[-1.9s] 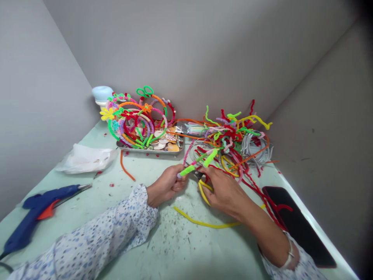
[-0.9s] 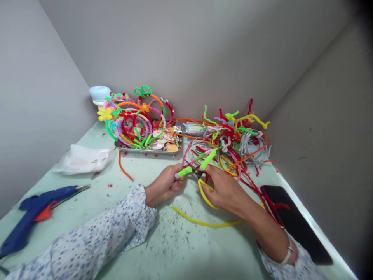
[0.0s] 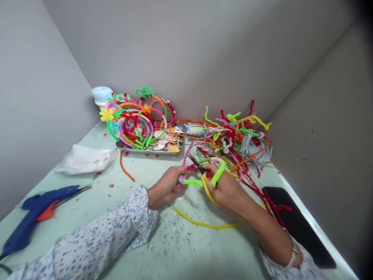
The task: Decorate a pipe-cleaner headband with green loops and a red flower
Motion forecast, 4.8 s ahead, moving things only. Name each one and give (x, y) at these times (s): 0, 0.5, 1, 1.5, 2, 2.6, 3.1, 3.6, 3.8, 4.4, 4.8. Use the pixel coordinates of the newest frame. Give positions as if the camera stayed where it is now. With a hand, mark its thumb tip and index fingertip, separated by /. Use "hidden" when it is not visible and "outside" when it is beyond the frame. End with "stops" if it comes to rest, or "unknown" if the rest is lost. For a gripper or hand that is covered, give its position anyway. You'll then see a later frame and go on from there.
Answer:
multicolored pipe-cleaner headband: (201, 173) (178, 157) (182, 159) (206, 180) (202, 176) (220, 194) (215, 195) (210, 172) (206, 168) (194, 159) (195, 163)
scissors with yellow and red handles: (204, 173) (213, 182) (211, 190) (212, 197) (212, 197) (212, 197) (212, 197) (211, 190) (212, 190) (214, 191) (241, 194)
left hand: (189, 172)/(185, 178) (180, 163)/(177, 167) (187, 167)/(194, 164) (196, 182)/(205, 169) unknown
right hand: (206, 181)/(201, 168) (217, 187)/(208, 175) (209, 178)/(206, 177) (202, 174)/(201, 177) (207, 168)/(205, 165) (215, 164)/(212, 163) (212, 168)/(209, 164) (215, 183)/(210, 172) (218, 194)/(208, 182) (221, 197)/(210, 183) (249, 205)/(231, 189)

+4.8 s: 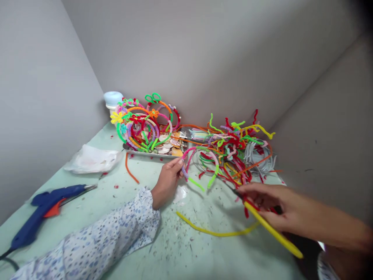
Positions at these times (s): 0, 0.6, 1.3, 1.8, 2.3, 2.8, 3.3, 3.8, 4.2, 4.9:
multicolored pipe-cleaner headband: (200, 168) (201, 183) (201, 186) (201, 186) (199, 186) (199, 187) (196, 186) (194, 189) (195, 194) (194, 200)
scissors with yellow and red handles: (246, 201) (212, 176) (208, 178) (209, 177) (213, 174) (213, 176) (211, 179) (221, 176) (221, 176) (220, 181)
left hand: (185, 160)/(187, 164) (193, 169)/(193, 175) (194, 171)/(193, 178) (193, 170)/(192, 177) (189, 169)/(193, 172) (187, 168)/(192, 171) (189, 170)/(188, 164) (191, 170)/(192, 166) (193, 174)/(197, 172) (189, 177)/(192, 180)
right hand: (253, 213)/(235, 196) (213, 185)/(207, 165) (210, 185)/(205, 168) (211, 183)/(205, 168) (213, 180)/(209, 165) (215, 182)/(209, 166) (213, 185)/(205, 169) (227, 180)/(215, 168) (226, 180)/(214, 170) (227, 182)/(213, 174)

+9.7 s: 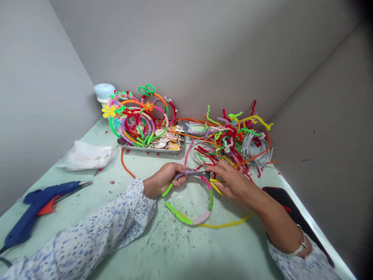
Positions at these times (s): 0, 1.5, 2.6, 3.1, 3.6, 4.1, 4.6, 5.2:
multicolored pipe-cleaner headband: (189, 199) (189, 198) (192, 182) (193, 186) (193, 186) (196, 188) (195, 179) (200, 180)
left hand: (185, 173)/(186, 175) (185, 172)/(188, 176) (185, 162)/(182, 162) (182, 168)/(185, 164) (185, 167)/(188, 164) (192, 165)/(192, 170) (188, 159)/(187, 168) (190, 166)/(188, 167)
right hand: (217, 183)/(205, 171) (216, 183)/(204, 171) (216, 164)/(210, 159) (206, 166)/(204, 163) (206, 167)/(204, 167) (207, 167)/(205, 167) (211, 167)/(208, 162) (213, 164)/(212, 162)

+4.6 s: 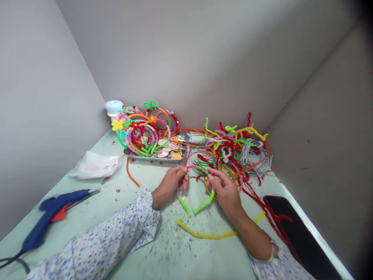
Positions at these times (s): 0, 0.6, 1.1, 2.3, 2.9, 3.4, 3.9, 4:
multicolored pipe-cleaner headband: (196, 187) (200, 188) (192, 181) (199, 166) (184, 188) (183, 204) (185, 203) (187, 201)
pink pipe cleaner: (188, 158) (188, 158) (188, 158) (188, 158) (188, 158) (185, 169) (189, 165) (192, 163)
left hand: (189, 169)/(188, 177) (191, 175)/(189, 175) (182, 164)/(183, 172) (187, 168)/(194, 168) (182, 164)/(182, 167) (185, 170)/(182, 174) (187, 169)/(185, 173) (189, 167)/(187, 171)
right hand: (210, 175)/(208, 171) (212, 173)/(211, 171) (216, 173)/(210, 171) (216, 172)/(217, 165) (200, 185)/(198, 179) (200, 185)/(199, 185) (201, 187)/(200, 188) (202, 186)/(200, 188)

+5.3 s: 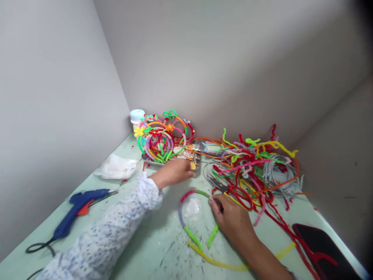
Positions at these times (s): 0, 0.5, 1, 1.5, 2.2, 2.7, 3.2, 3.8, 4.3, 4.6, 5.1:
pink pipe cleaner: (233, 169) (233, 169) (233, 169) (241, 164) (251, 160) (233, 160) (233, 155) hidden hidden hidden hidden
left hand: (193, 174)/(191, 173) (190, 176)/(186, 179) (207, 181)/(205, 185) (206, 178)/(203, 182) (206, 176)/(202, 181) stops
right hand: (213, 201)/(213, 202) (215, 200)/(214, 202) (232, 187)/(232, 184) (233, 166)/(229, 174) (273, 162)/(269, 164) (238, 172)/(238, 170) (229, 173)/(225, 170) (241, 163)/(241, 154) (236, 170)/(234, 170) (241, 175)/(242, 179) (246, 167)/(243, 166)

